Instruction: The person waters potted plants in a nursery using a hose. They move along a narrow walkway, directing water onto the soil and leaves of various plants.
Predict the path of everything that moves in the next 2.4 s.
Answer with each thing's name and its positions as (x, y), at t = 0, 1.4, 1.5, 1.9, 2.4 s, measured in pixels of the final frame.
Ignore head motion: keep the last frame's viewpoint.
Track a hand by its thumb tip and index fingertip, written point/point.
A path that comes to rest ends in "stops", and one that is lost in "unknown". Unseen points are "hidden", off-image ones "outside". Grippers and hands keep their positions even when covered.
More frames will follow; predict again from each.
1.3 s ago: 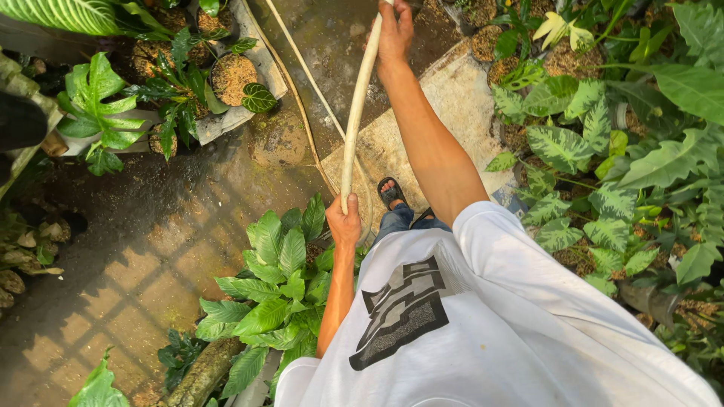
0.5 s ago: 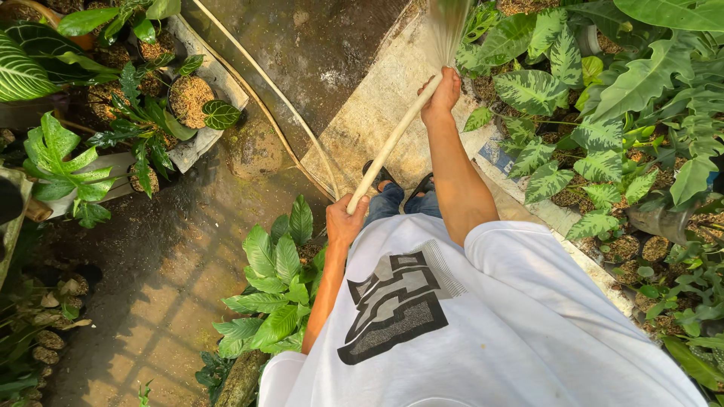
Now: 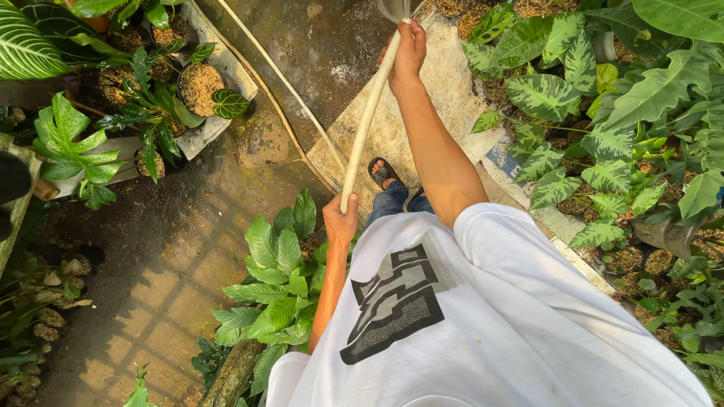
cream garden hose: (366, 119) (381, 81) (377, 79) (384, 59) outside
left hand: (355, 194)/(355, 203) (367, 166)/(368, 170) (364, 166)/(365, 171) (357, 145)/(357, 153) (329, 74)/(322, 67)
right hand: (401, 24)/(401, 22) outside outside outside outside

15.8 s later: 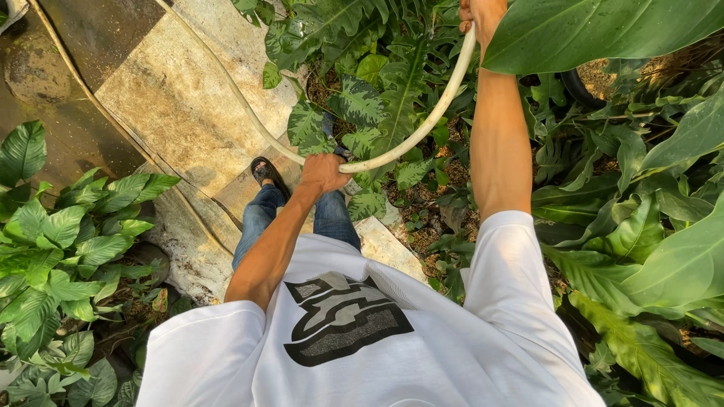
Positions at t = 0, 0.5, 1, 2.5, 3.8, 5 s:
cream garden hose: (424, 129) (418, 133) (409, 150) (327, 232) (355, 231) (405, 221)
left hand: (351, 174)/(344, 174) (350, 176)/(344, 172) (332, 182)/(323, 181) (245, 238)/(234, 235) (273, 234)/(265, 229) (332, 237)/(326, 233)

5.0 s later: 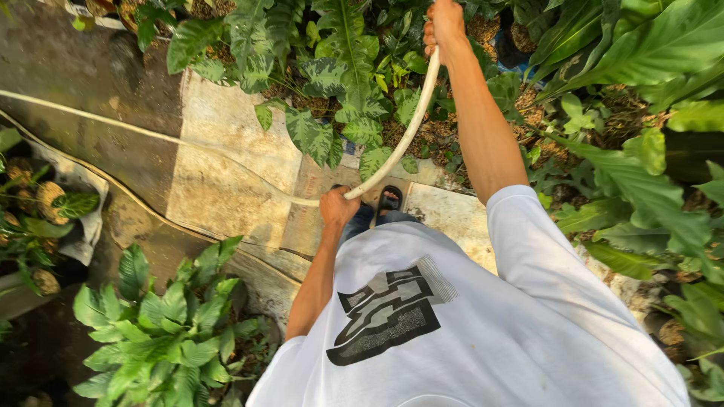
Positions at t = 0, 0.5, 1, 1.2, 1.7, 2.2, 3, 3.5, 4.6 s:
cream garden hose: (411, 132) (391, 128) (392, 114) (400, 112) (397, 110) (407, 123) (379, 101) (338, 90) (341, 164)
left hand: (360, 191)/(354, 193) (346, 185)/(340, 188) (364, 163)/(357, 165) (368, 163)/(361, 166) (366, 163)/(359, 167) (367, 174)/(360, 180) (348, 163)/(343, 167) (309, 161)/(306, 165) (300, 219)/(298, 218)
right hand: outside/(436, 22) outside/(412, 16) outside/(409, 6) outside/(418, 8) outside/(411, 6) (443, 14)/(430, 36) outside outside (372, 57)/(361, 79)

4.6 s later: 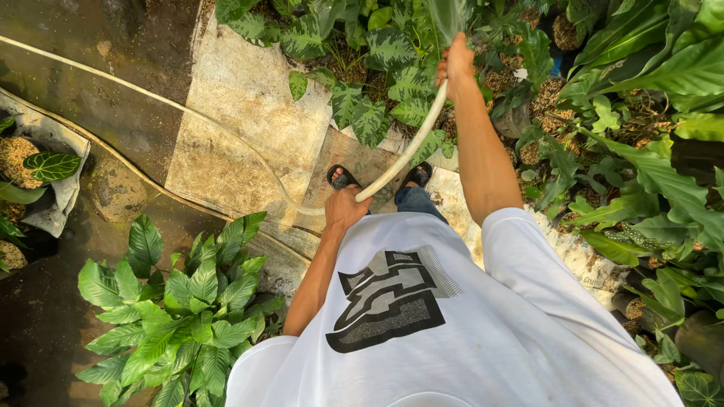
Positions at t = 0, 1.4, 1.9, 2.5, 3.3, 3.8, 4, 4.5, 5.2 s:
cream garden hose: (416, 142) (442, 227) (407, 237) (398, 251) (391, 272) (381, 261) (383, 250) (395, 227) (405, 229)
left hand: (370, 197)/(365, 196) (398, 236)/(390, 236) (355, 239)/(346, 236) (348, 238)/(338, 234) (348, 244)/(345, 237) (336, 231)/(334, 225) (334, 223)/(330, 217) (342, 221)/(337, 216) (346, 217)/(344, 211)
right hand: (461, 35)/(445, 56) (521, 187)/(503, 191) (493, 207)/(479, 212) (481, 247)/(466, 248) (471, 298)/(456, 290) (469, 293)/(452, 286) (473, 273)/(454, 266) (493, 218)/(473, 216) (500, 229)/(481, 226)

